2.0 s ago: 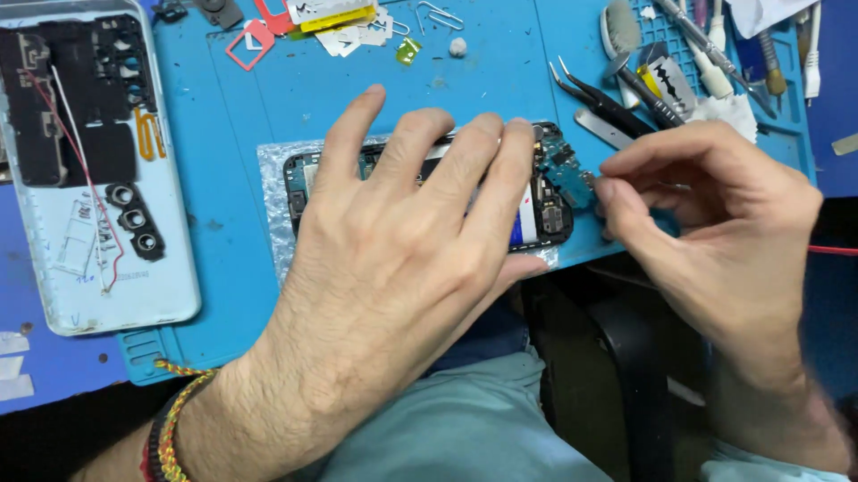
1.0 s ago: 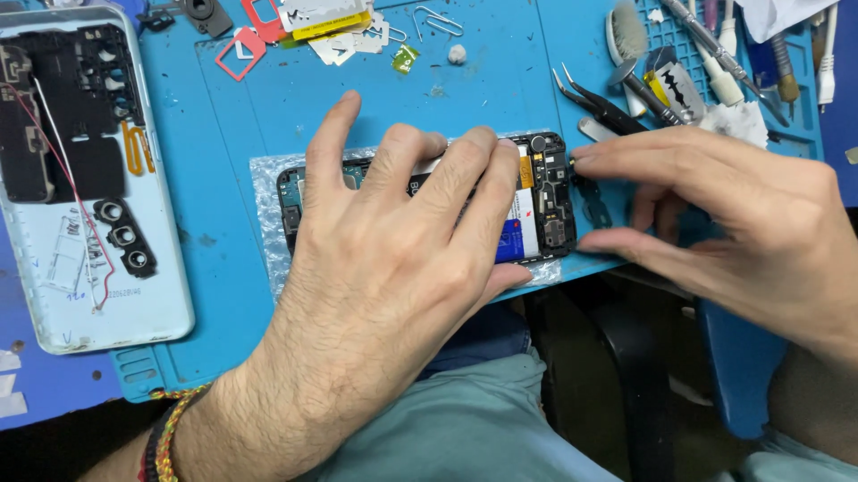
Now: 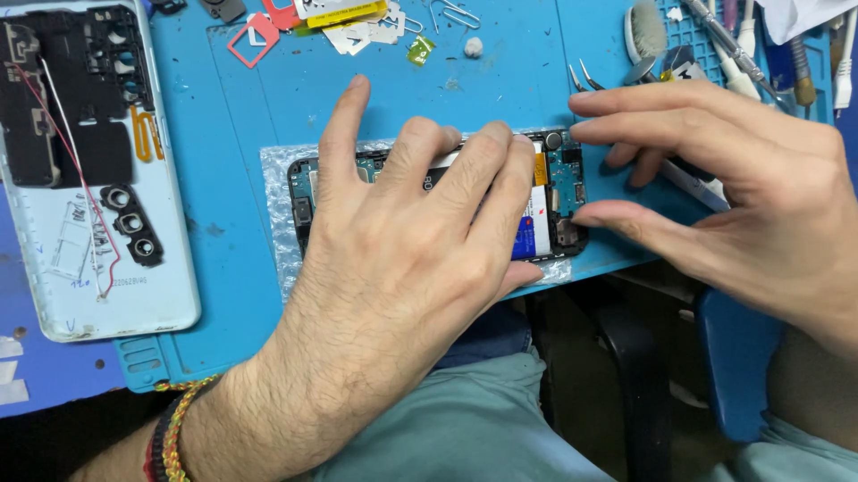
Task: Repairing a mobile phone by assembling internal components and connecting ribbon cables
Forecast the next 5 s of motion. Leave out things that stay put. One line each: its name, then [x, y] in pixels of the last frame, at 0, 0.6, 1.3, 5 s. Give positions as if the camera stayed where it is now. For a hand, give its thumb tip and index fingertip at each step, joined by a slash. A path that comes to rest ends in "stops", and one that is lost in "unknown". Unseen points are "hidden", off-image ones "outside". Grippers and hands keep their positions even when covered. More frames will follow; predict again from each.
small teal charging circuit board: [567, 174] [568, 191] [568, 192] [549, 169]
left hand: [526, 280]/[512, 135] [516, 275]/[545, 137] [520, 274]/[559, 165] outside
right hand: [582, 213]/[585, 129] [594, 216]/[577, 131] [658, 127]/[684, 90] unknown

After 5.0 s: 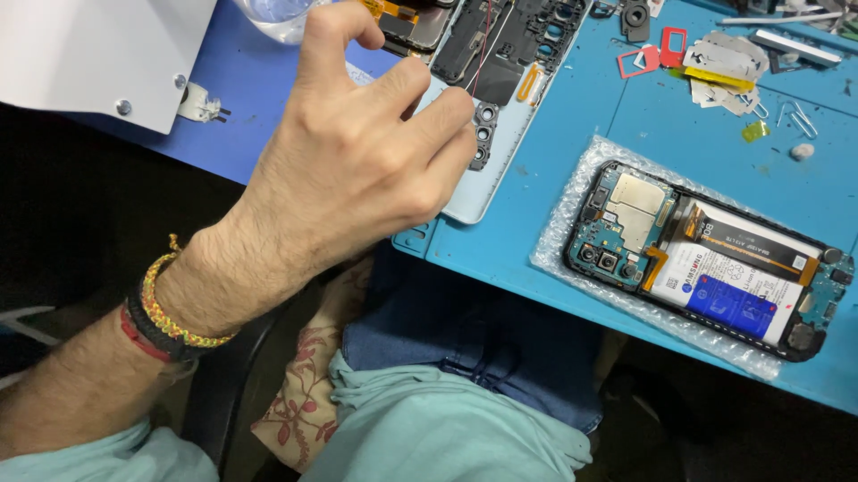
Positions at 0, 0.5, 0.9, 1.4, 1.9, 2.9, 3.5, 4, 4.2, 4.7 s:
left hand: [439, 77]/[414, 151] [606, 133]/[555, 167] outside/[837, 323] outside outside [815, 374]/[844, 288] [790, 400]/outside [749, 425]/[845, 305] [753, 416]/[844, 310] [817, 314]/[842, 308]

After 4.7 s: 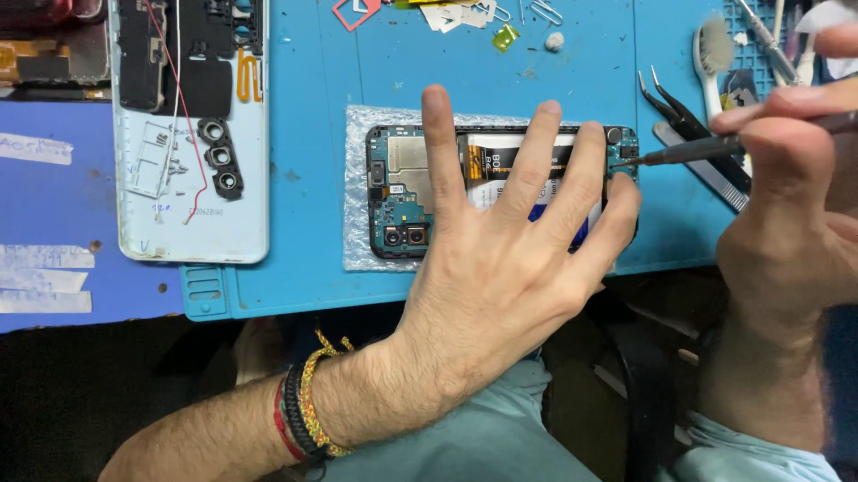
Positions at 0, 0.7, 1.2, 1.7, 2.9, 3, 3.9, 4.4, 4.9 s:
dark precision screwdriver: [735, 143] [728, 143] [728, 146] hidden [693, 120] stops
left hand: [593, 198]/[609, 183] [589, 194]/[603, 185] [591, 198]/[606, 184] [589, 224]/[576, 237] [567, 222]/[572, 213] [567, 222]/[571, 212] [450, 272]/[415, 240] [469, 231]/[412, 166] [486, 212]/[429, 151]
right hand: [789, 116]/[752, 108] [765, 121]/[753, 108] [767, 120]/[729, 116] unknown

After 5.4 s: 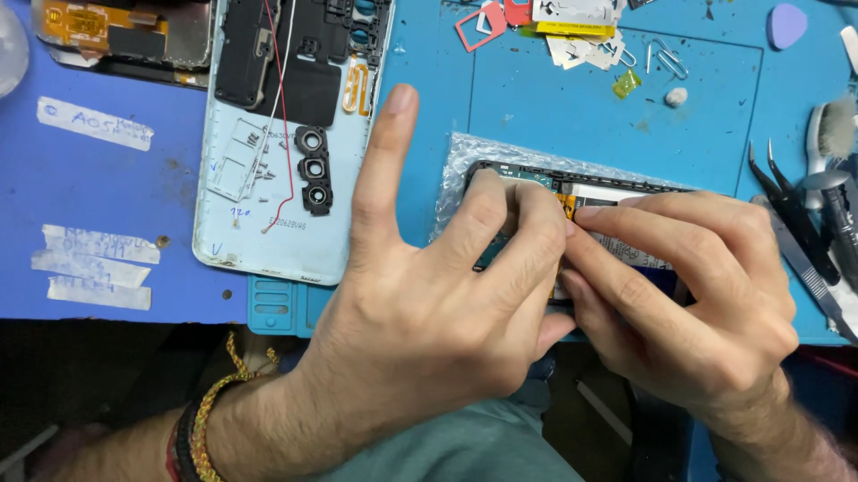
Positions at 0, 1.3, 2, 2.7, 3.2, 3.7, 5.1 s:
left hand: [598, 280]/[532, 215] [521, 277]/[507, 252] [555, 276]/[524, 256] [539, 346]/[540, 259] [459, 350]/[456, 338] [335, 338]/[314, 312] [366, 280]/[294, 208]
right hand: [582, 262]/[567, 233] [578, 280]/[554, 259] [585, 282]/[564, 254] [682, 280]/[663, 245] [721, 268]/[731, 231] [701, 263]/[709, 219] [653, 213]/[629, 148]

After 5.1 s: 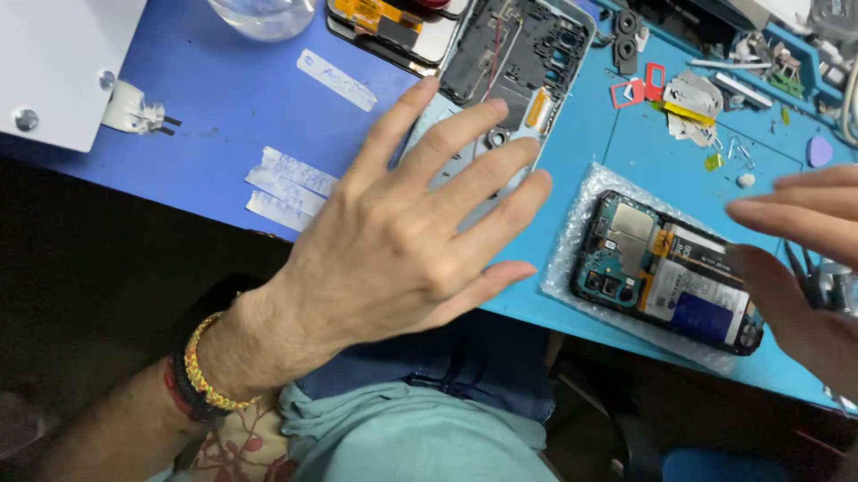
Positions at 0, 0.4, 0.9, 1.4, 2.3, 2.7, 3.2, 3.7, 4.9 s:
small orange ribbon cable: [540, 110] [540, 110] [551, 114] [561, 117] [555, 125] [553, 129] [545, 124] [532, 110] [548, 136]
left hand: [535, 262]/[538, 186] [500, 212]/[496, 189] [481, 205]/[496, 183] stops
right hand: [743, 262]/[735, 210] [550, 136]/[549, 122] [551, 123]/[541, 119] [565, 154]/[566, 133] [575, 155]/[574, 132] [577, 145]/[570, 119] [568, 145]/[553, 123] [554, 136]/[534, 124] [572, 149]/[562, 141]

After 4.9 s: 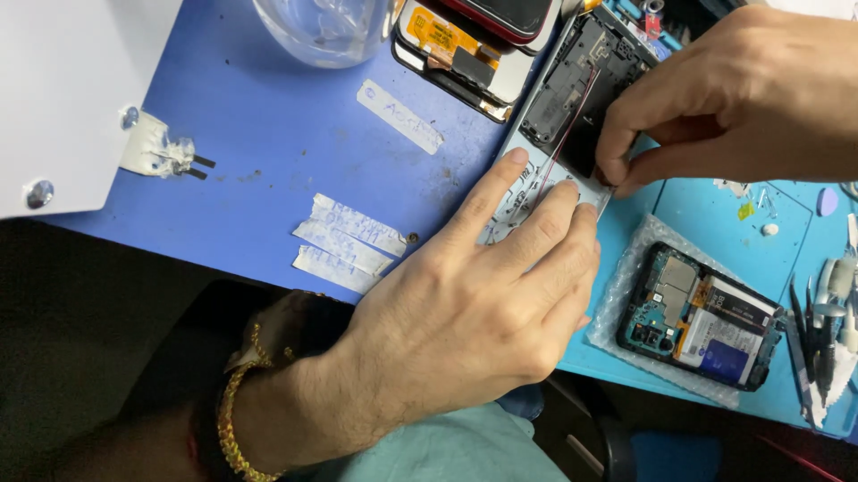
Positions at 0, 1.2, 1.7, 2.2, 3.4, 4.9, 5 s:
small orange ribbon cable: [603, 175] [610, 157] [608, 161] [600, 158] [706, 185] [808, 417] [800, 409]
left hand: [580, 280]/[575, 243] [582, 272]/[554, 271] [583, 279]/[549, 281] [581, 282]/[547, 285] [591, 297]/[578, 264] [844, 439]/[830, 421] outside/[846, 409]
right hand: [629, 193]/[618, 182] [623, 176]/[639, 145] [686, 171]/[627, 158] [652, 165]/[628, 159] [716, 200]/[713, 205] [775, 440]/[771, 410] [773, 438]/[761, 401]

